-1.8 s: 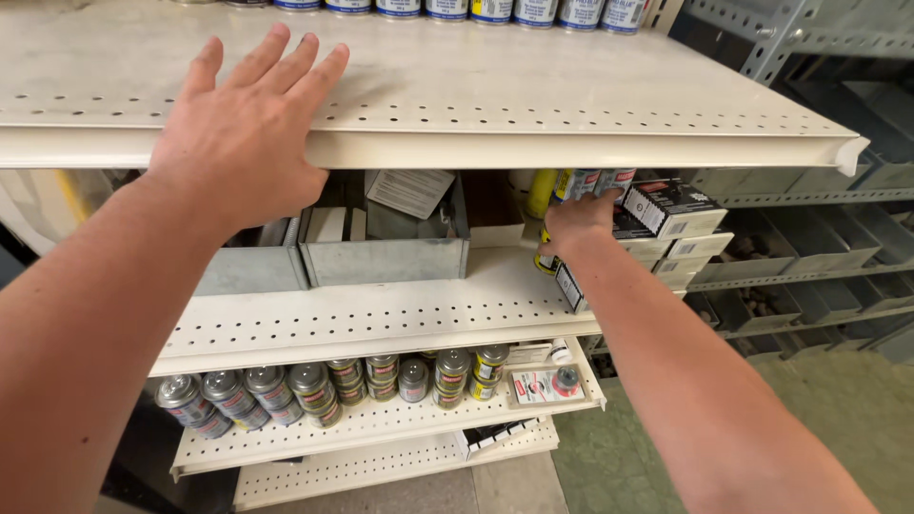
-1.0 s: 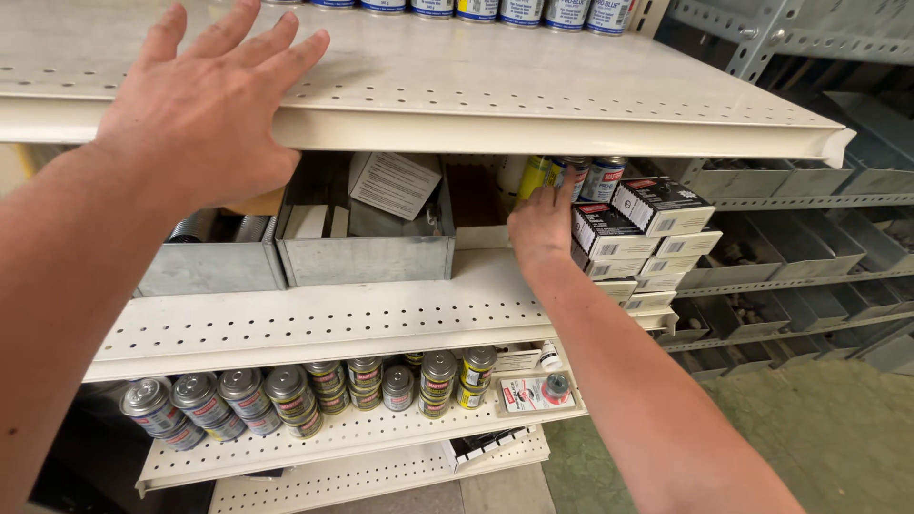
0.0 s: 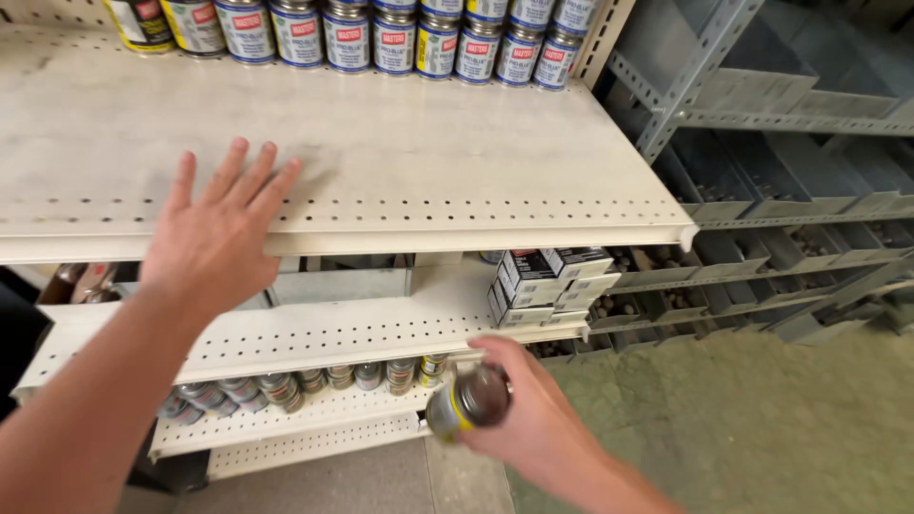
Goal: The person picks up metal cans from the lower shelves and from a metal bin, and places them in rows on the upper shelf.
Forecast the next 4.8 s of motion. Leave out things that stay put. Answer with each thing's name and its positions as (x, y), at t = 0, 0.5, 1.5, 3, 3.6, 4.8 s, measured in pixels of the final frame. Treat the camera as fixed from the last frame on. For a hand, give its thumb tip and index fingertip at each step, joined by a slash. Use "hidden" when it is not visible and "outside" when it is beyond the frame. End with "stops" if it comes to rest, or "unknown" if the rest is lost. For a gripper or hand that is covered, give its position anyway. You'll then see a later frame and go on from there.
yellow and black metal can: (467, 401) (421, 228) (307, 136) outside outside outside
black and white Masters box: (577, 261) (577, 261) hidden hidden hidden (590, 283)
left hand: (264, 255)/(294, 161) (277, 265)/(299, 165) (308, 158)/(272, 98) outside outside (407, 178)/(385, 157)
right hand: (459, 445)/(468, 347) (379, 253)/(453, 159) (355, 153)/(379, 112) (351, 174)/(345, 152) (343, 165)/(336, 142) (566, 281)/(609, 259)

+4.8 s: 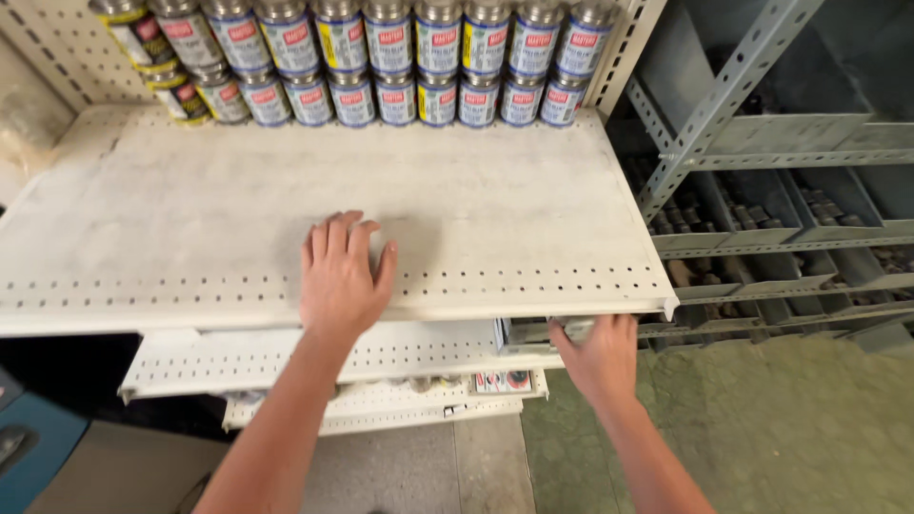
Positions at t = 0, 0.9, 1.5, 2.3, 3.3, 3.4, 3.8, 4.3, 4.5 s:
black and white Masters box: (578, 328) (565, 316) (569, 316) (577, 440) (635, 249) (635, 252) (641, 259) stops
right hand: (551, 329)/(595, 310) (529, 309)/(570, 277) (537, 320)/(586, 292) (564, 485)/(592, 428) (607, 287)/(661, 245) (609, 290)/(661, 249) (627, 363)/(641, 355) (566, 341)/(612, 311) (556, 335)/(604, 305)

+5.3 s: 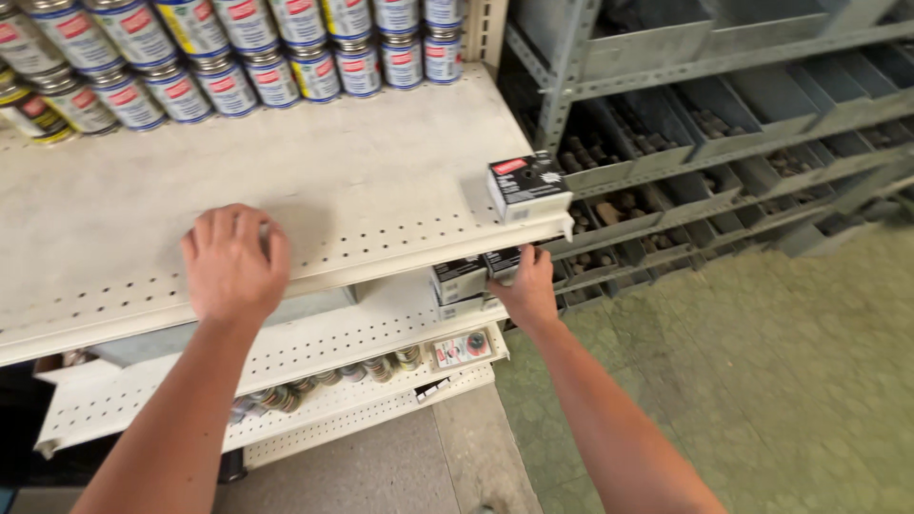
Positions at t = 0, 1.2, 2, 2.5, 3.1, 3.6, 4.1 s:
black and white Masters box: (508, 266) (591, 167) (526, 163) stops
black and white Masters box: (460, 277) (460, 277) (460, 277) (460, 277) (451, 276) (456, 275) (492, 343)
left hand: (274, 231)/(262, 224) (313, 271)/(277, 236) (313, 273)/(278, 242) (316, 273)/(279, 241) (314, 277)/(276, 240) (316, 277)/(280, 241) (309, 275)/(272, 234)
right hand: (492, 287)/(520, 250) (551, 227)/(611, 154) (504, 203)/(546, 153) (509, 312)/(521, 311) (428, 285)/(480, 248) (433, 295)/(473, 261) (475, 379)/(509, 329)

